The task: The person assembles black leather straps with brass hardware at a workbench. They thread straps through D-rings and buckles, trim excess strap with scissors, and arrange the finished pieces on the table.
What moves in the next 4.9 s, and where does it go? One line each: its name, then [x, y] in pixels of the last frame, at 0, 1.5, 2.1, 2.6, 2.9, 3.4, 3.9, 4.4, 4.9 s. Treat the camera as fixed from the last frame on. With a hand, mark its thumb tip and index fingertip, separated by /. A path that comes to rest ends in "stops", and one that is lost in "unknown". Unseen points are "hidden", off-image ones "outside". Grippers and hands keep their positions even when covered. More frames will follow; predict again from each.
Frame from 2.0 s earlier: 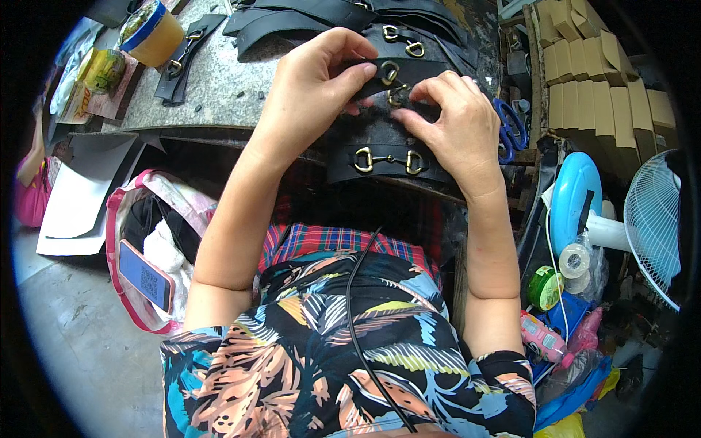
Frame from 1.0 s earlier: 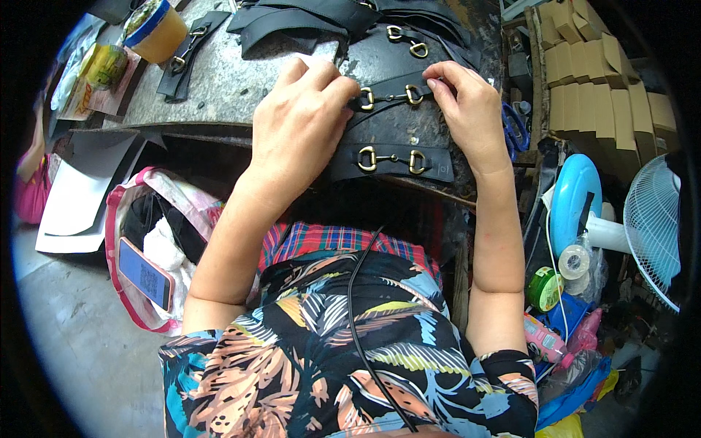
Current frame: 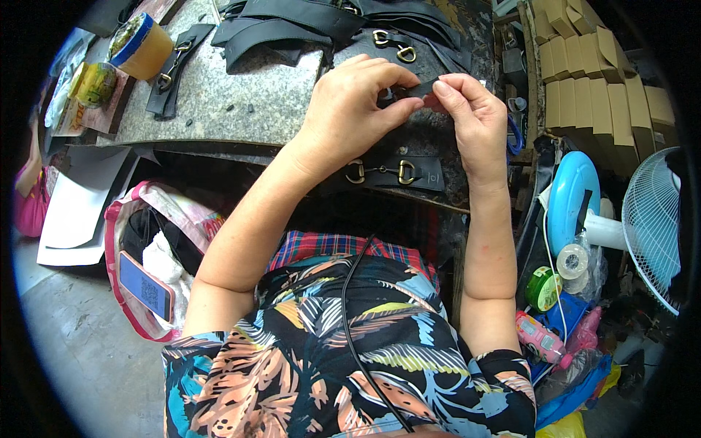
black leather strap with brass horsebit buckle: [396, 95] [400, 101] [393, 98] [394, 96] [391, 78] [404, 80] [404, 65] [397, 67] [396, 65]
left hand: [410, 104]/[409, 81] [386, 116]/[382, 98] [390, 114]/[380, 86] [416, 84]/[408, 82] [401, 69]/[396, 65] [405, 45]/[407, 42] [376, 52]/[387, 53] stops
right hand: [432, 86]/[428, 85] [436, 87]/[441, 72] [424, 81]/[424, 74] [426, 44]/[431, 15] [419, 46]/[431, 34] [416, 53]/[414, 39] [401, 51]/[403, 53] [396, 66]/[405, 62] [385, 81]/[396, 69]

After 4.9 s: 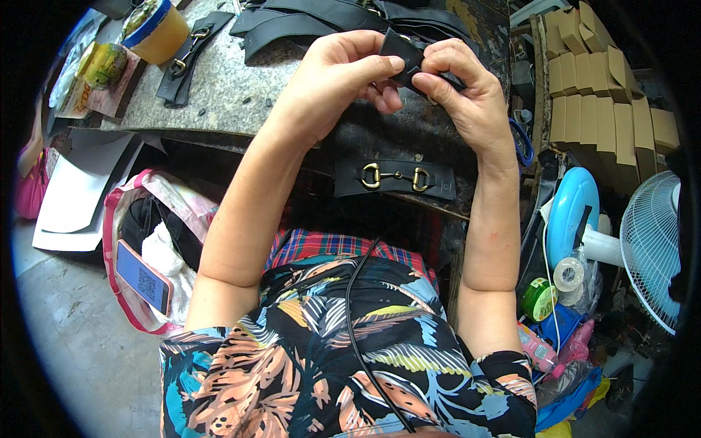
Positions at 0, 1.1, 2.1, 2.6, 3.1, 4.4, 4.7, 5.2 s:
black leather strap with brass horsebit buckle: [418, 72] [413, 65] [388, 60] [424, 53] [408, 72] [413, 102] [413, 103] [416, 94]
blue-handled scissors: [516, 134] [516, 134] [516, 134] [493, 130] [453, 192] [443, 215] [447, 215] [452, 198]
left hand: [402, 61]/[409, 62] [396, 71]/[396, 62] [357, 18]/[378, 21] [411, 32]/[412, 24] [382, 77]/[386, 68] [388, 102]/[383, 124] [391, 107]/[385, 126] [396, 104]/[387, 113]
right hand: [407, 87]/[418, 76] [403, 62]/[406, 65] [496, 105]/[502, 96] [503, 166]/[514, 143] [481, 242]/[443, 230] [424, 251]/[440, 243] [431, 243]/[439, 243] [441, 236]/[450, 237]

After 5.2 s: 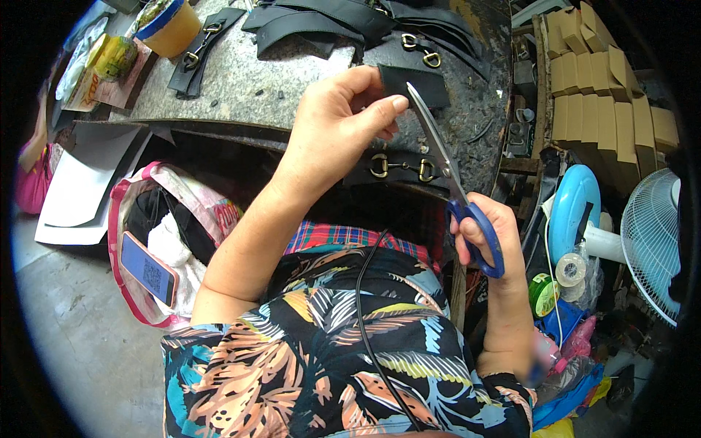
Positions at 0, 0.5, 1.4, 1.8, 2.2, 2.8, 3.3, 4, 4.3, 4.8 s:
black leather strap with brass horsebit buckle: [422, 89] [399, 75] [401, 62] [403, 62] [424, 70] [433, 80] [435, 82] [433, 71] stops
blue-handled scissors: [457, 188] [503, 103] stops
left hand: [403, 97]/[394, 106] [380, 72]/[377, 58] [363, 27]/[361, 11] [379, 31]/[373, 13] [404, 44]/[400, 30] [412, 53]/[416, 41] [411, 63]/[417, 53] [413, 41]/[423, 35] [411, 53]/[419, 54] [409, 47]/[421, 46]
right hand: [445, 225]/[454, 227] [506, 116]/[517, 116] [450, 111]/[446, 96] [474, 85]/[465, 76] [430, 59]/[431, 50] [419, 50]/[420, 52] [417, 56]/[416, 61] [427, 52]/[420, 61] [419, 60]/[416, 68] [428, 50]/[423, 63]

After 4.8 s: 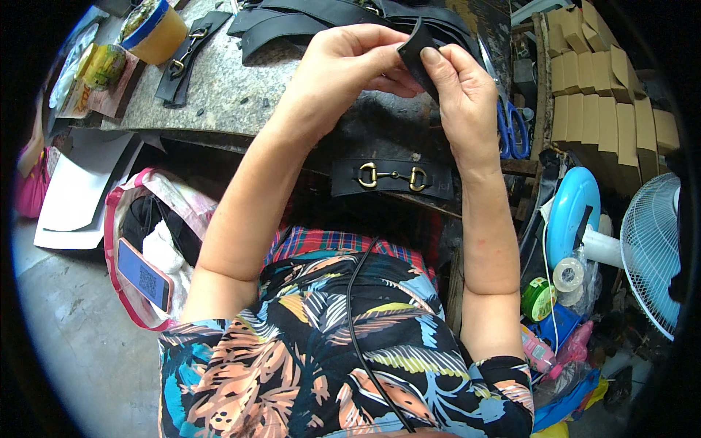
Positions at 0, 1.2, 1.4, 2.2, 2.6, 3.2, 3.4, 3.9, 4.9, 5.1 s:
black leather strap with brass horsebit buckle: [423, 72] [421, 78] [426, 81] [421, 71] [409, 89] [407, 86] [405, 88] [419, 127] stops
left hand: [400, 48]/[414, 48] [401, 53]/[413, 47] [401, 57]/[408, 53] [408, 50]/[417, 41] [414, 68]/[413, 58] [412, 65]/[417, 56] [413, 66]/[421, 56] [419, 134]/[421, 116] [421, 137]/[414, 122] [420, 138]/[419, 117]
right hand: [421, 52]/[416, 65] [413, 61]/[413, 67] [446, 56]/[415, 71] [461, 59]/[453, 53] [446, 66]/[425, 60] [454, 56]/[439, 62] [448, 66]/[439, 76] [451, 107]/[456, 115] [436, 120]/[446, 124] [443, 120]/[454, 125]

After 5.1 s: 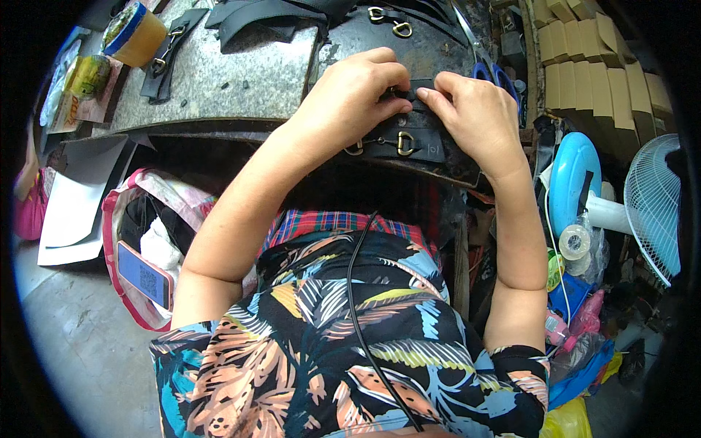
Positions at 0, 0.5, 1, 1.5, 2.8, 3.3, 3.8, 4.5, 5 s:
black leather strap with brass horsebit buckle: [403, 96] [406, 98] [404, 92] [426, 108] [404, 83] [394, 60] [389, 61] [389, 63] [409, 61]
left hand: [405, 106]/[402, 85] [400, 106]/[405, 86] [398, 102]/[408, 78] [398, 106]/[419, 91] [336, 70]/[349, 51] [339, 41]/[367, 37] [345, 41]/[358, 42] [349, 64]/[352, 55] [391, 48]/[389, 32]
right hand: [427, 87]/[440, 92] [425, 97]/[431, 80] [435, 104]/[438, 88] [445, 119]/[454, 108] [463, 78]/[462, 76] [399, 70]/[402, 55] [391, 59]/[392, 52] [391, 71]/[392, 56] [418, 59]/[414, 40]

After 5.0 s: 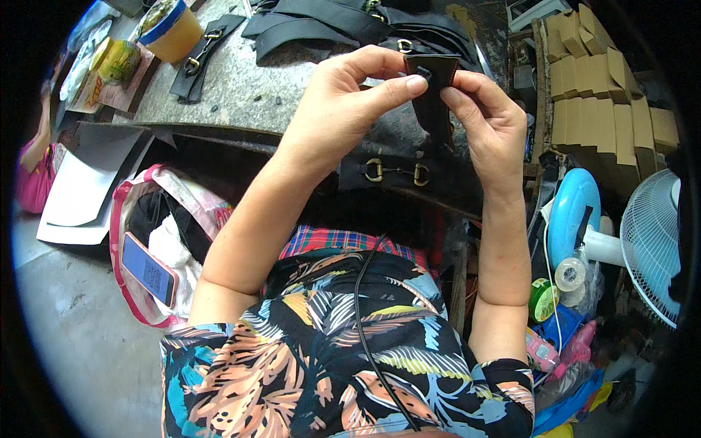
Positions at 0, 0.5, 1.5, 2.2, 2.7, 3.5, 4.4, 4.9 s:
black leather strap with brass horsebit buckle: [434, 99] [428, 73] [406, 94] [428, 96] [455, 113] [411, 113] [415, 109] [412, 117]
blue-handled scissors: [489, 77] [494, 103] [504, 153] [504, 117] stops
left hand: [420, 87]/[418, 69] [441, 42]/[437, 32] [442, 66]/[439, 59] [451, 71]/[454, 57] [423, 91]/[454, 92] [373, 103]/[392, 87] [387, 103]/[406, 84] [380, 115]/[401, 73]
right hand: [441, 97]/[439, 78] [499, 141]/[514, 127] [484, 187]/[509, 163] [498, 137]/[515, 142] [485, 113]/[468, 80] [415, 123]/[419, 100] [411, 92]/[410, 90] [406, 94]/[409, 94]

